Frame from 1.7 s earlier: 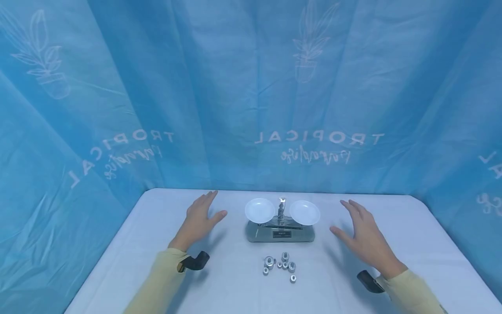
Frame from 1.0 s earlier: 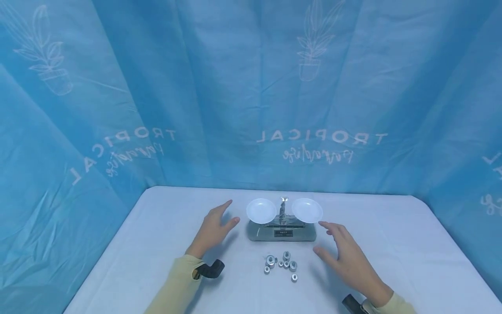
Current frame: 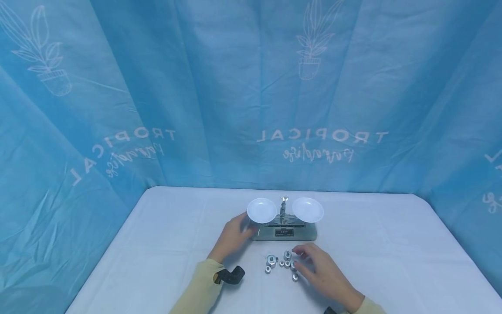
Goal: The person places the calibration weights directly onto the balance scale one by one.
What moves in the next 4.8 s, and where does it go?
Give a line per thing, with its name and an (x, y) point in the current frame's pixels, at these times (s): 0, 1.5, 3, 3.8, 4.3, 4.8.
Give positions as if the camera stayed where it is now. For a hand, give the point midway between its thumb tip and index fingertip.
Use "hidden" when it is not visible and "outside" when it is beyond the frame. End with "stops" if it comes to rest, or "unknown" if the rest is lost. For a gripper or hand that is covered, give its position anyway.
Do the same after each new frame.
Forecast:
medium silver calibration weight: (294, 265) (294, 264) (298, 224) (300, 211) (303, 207) (302, 207)
right hand: (293, 257) (295, 260) (300, 224) (304, 209) (306, 204) (306, 204)

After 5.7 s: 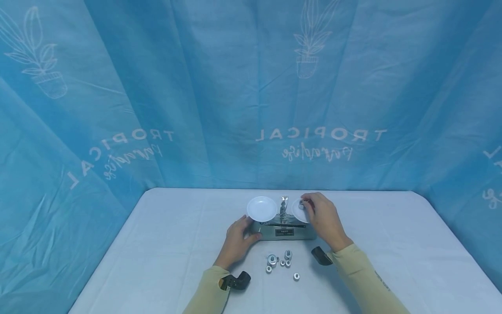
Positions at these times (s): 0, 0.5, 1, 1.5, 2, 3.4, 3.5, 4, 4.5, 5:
right hand: (305, 200) (308, 204) (306, 214) (302, 223) (297, 231) (289, 247) (288, 248) (287, 254) stops

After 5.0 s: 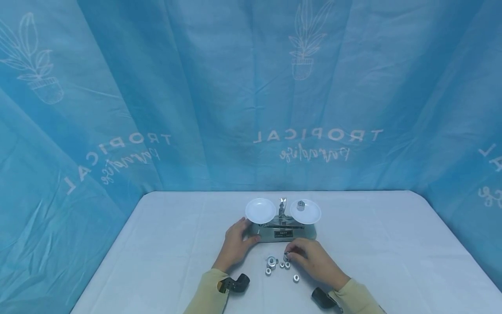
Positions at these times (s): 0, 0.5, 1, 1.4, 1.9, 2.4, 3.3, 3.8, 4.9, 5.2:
medium silver calibration weight: (286, 257) (287, 255) (287, 251) (288, 248) (293, 243) (297, 235) (302, 224) (305, 220) (310, 211) (310, 209)
right hand: (286, 254) (287, 251) (288, 249) (289, 246) (293, 241) (297, 235) (304, 222) (309, 217) (315, 208) (314, 206)

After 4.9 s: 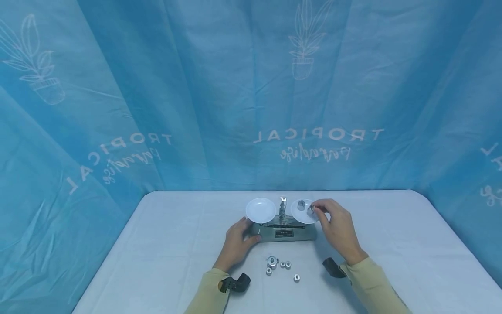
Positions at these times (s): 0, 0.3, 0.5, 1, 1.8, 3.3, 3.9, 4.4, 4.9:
right hand: (315, 208) (314, 206) (314, 206) (313, 205) (313, 204) (306, 232) (297, 241) (291, 251) (286, 259)

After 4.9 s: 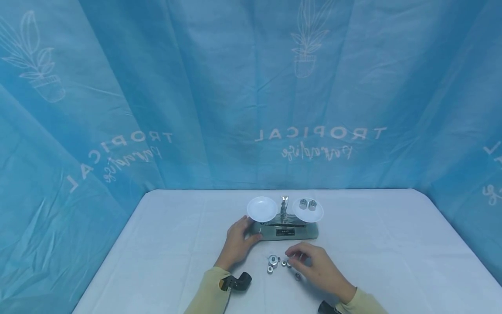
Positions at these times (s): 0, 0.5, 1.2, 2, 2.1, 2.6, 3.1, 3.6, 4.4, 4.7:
small silver calibration weight: (289, 264) (289, 264) (288, 264) (289, 264) (289, 264) (290, 261) (293, 254) (298, 245) (304, 234) (307, 228)
right hand: (287, 258) (286, 261) (288, 263) (289, 263) (289, 262) (291, 258) (294, 253) (300, 245) (305, 232) (311, 228)

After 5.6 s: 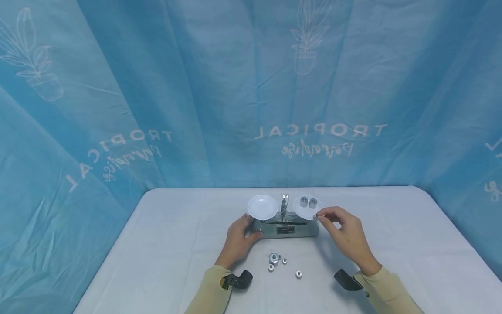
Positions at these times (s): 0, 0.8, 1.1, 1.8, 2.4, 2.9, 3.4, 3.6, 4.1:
right hand: (320, 216) (319, 212) (316, 212) (319, 210) (314, 225) (307, 241) (304, 253) (303, 255) (300, 262)

